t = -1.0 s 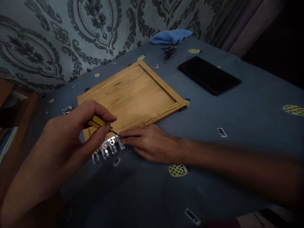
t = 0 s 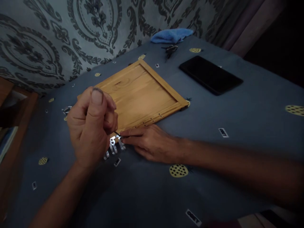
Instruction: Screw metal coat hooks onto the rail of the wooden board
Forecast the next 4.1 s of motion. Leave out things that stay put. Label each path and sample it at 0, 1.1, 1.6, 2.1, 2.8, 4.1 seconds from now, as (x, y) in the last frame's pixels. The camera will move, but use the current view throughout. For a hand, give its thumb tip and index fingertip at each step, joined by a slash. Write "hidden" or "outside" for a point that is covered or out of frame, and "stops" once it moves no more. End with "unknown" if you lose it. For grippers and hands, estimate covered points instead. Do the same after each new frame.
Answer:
yellow and black screwdriver: (115, 132) (100, 126) (100, 125) (105, 128) (111, 134) (96, 127)
left hand: (104, 85)/(114, 110) (107, 133)/(105, 123) (111, 134)/(108, 125) unknown

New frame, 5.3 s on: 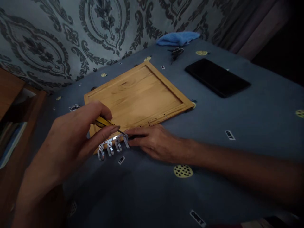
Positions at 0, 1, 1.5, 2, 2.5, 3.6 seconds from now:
yellow and black screwdriver: (107, 124) (109, 121) (110, 119) (109, 124) (109, 125) (99, 119)
left hand: (113, 125)/(109, 122) (114, 100)/(127, 118) (129, 110)/(131, 116) (120, 129)/(117, 124) (122, 128)/(114, 124) (105, 123)/(102, 114)

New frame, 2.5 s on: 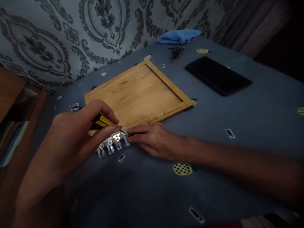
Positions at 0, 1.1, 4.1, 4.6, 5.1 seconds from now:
yellow and black screwdriver: (109, 123) (99, 117) hidden (107, 122) (106, 122)
left hand: (122, 126)/(114, 122) (104, 121)/(102, 112) unknown

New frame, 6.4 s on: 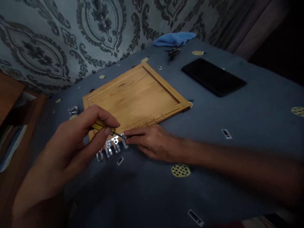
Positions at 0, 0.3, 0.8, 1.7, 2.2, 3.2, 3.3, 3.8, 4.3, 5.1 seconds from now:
yellow and black screwdriver: (104, 126) (106, 120) (110, 124) (120, 134) (122, 130) hidden hidden (109, 128) (114, 128) (119, 128)
left hand: (113, 129)/(117, 125) (120, 111)/(123, 113) (115, 99)/(121, 112) (105, 129)/(119, 136) (112, 104)/(119, 121) (120, 117)/(130, 126) (117, 116)/(128, 125) (80, 94)/(91, 104) (95, 96)/(103, 109) (112, 108)/(123, 102)

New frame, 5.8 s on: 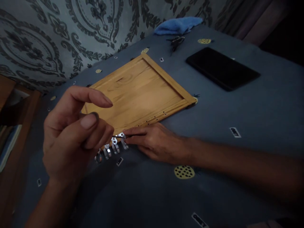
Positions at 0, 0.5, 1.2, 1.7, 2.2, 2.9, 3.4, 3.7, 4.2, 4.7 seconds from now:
yellow and black screwdriver: (114, 136) (117, 135) (106, 131) (98, 129) (99, 135) (100, 136) (98, 135) (99, 133) (100, 132) (105, 131)
left hand: (99, 114)/(108, 104) (108, 113)/(118, 104) (99, 103)/(128, 114) (57, 90)/(77, 100) (89, 90)/(106, 105) (93, 92)/(108, 104) (97, 94)/(106, 105) (94, 92)/(104, 105) (94, 92)/(106, 104) (76, 95)/(83, 102)

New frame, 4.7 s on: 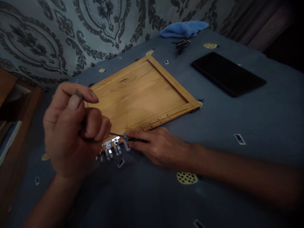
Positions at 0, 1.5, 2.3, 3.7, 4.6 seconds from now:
yellow and black screwdriver: (112, 134) (121, 135) hidden (100, 125) hidden
left hand: (83, 95)/(92, 103) (97, 91)/(114, 100) unknown

